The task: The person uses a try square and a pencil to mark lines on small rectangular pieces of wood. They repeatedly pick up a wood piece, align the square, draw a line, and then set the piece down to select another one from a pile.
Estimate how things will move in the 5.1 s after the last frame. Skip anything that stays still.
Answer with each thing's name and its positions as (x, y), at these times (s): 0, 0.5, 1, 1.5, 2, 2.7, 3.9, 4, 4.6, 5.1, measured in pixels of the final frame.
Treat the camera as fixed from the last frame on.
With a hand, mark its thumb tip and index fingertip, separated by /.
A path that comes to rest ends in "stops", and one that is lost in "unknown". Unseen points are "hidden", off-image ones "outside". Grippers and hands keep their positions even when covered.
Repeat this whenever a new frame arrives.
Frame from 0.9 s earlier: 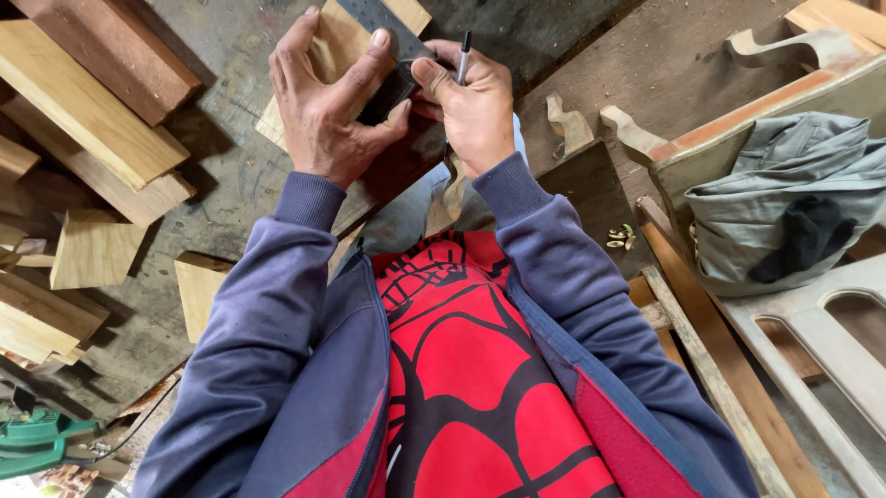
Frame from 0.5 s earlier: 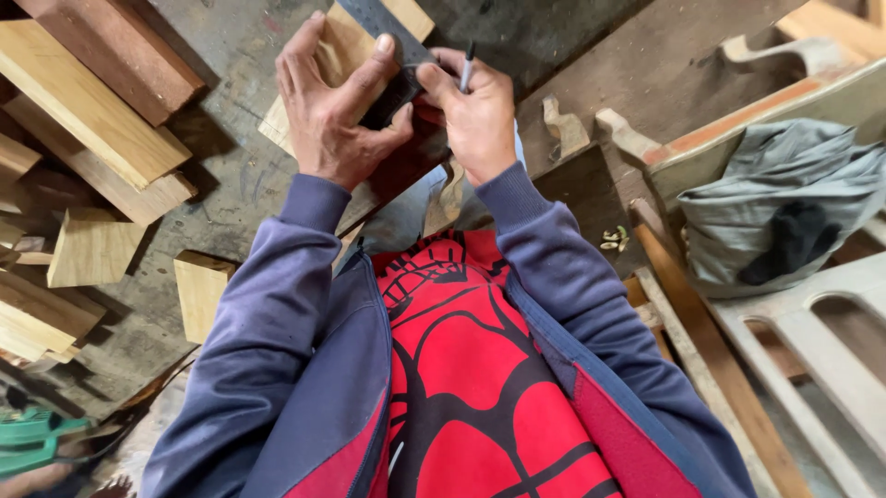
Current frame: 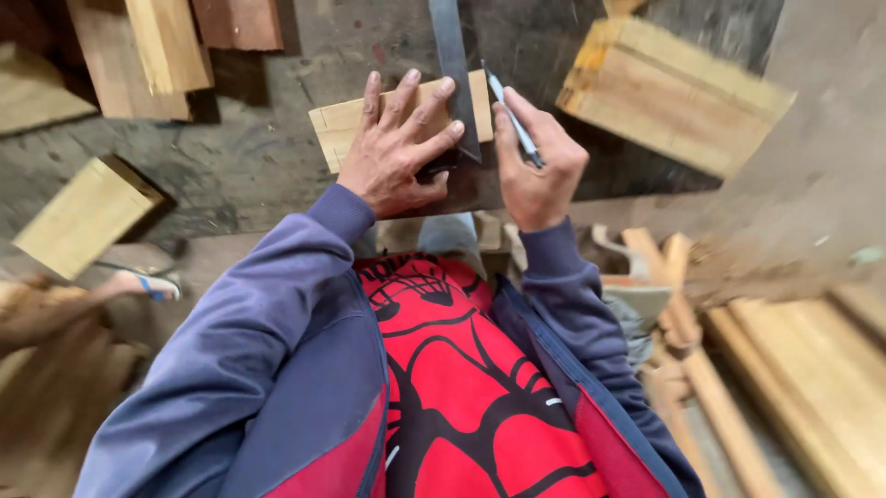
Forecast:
pale rectangular wood block: (401, 122) (397, 127) (397, 128) (399, 124) (387, 126) (351, 147) (412, 168) stops
steel try square with black handle: (455, 90) (453, 87) (454, 89) (457, 86) (531, 94) (491, 118) (455, 148) stops
silver and black pen: (514, 118) (506, 130) (508, 161) (515, 174) (551, 175) (533, 191) (477, 195) stops
left hand: (441, 178)/(459, 131) (441, 176)/(456, 131) (441, 174)/(456, 130) (441, 174)/(457, 132) (387, 176)/(381, 107) (350, 190)/(347, 126) (438, 207)/(456, 173) stops
right hand: (502, 116)/(507, 98) (500, 130)/(493, 117) (500, 159)/(494, 150) (503, 169)/(500, 174) (526, 172)/(528, 168) (508, 187)/(509, 180) (450, 186)/(452, 183) stops

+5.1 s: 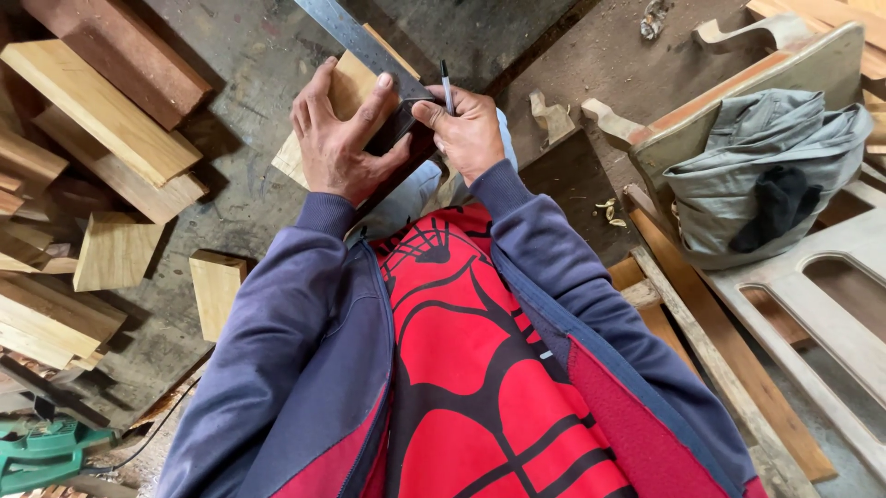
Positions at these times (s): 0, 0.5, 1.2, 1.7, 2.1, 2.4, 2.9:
pale rectangular wood block: (345, 107) (345, 107) (327, 127) (326, 127) (326, 122) (297, 150) (175, 227)
steel try square with black handle: (375, 58) (376, 60) (345, 49) (342, 44) (355, 30) outside (251, 35)
silver and black pen: (448, 91) (448, 93) (402, 35) (415, 92) (449, 83) (478, 18) (367, 113)
left hand: (408, 126)/(388, 80) (408, 126)/(388, 80) (399, 144)/(377, 86) (395, 135)/(373, 79) (398, 148)/(338, 63) (330, 190)/(256, 158) (191, 285)/(237, 241)
right hand: (415, 106)/(418, 97) (415, 107)/(416, 98) (384, 37)/(380, 19) (398, 97)/(389, 90) (426, 92)/(427, 96) (456, 25)/(455, 41) (320, 129)/(318, 112)

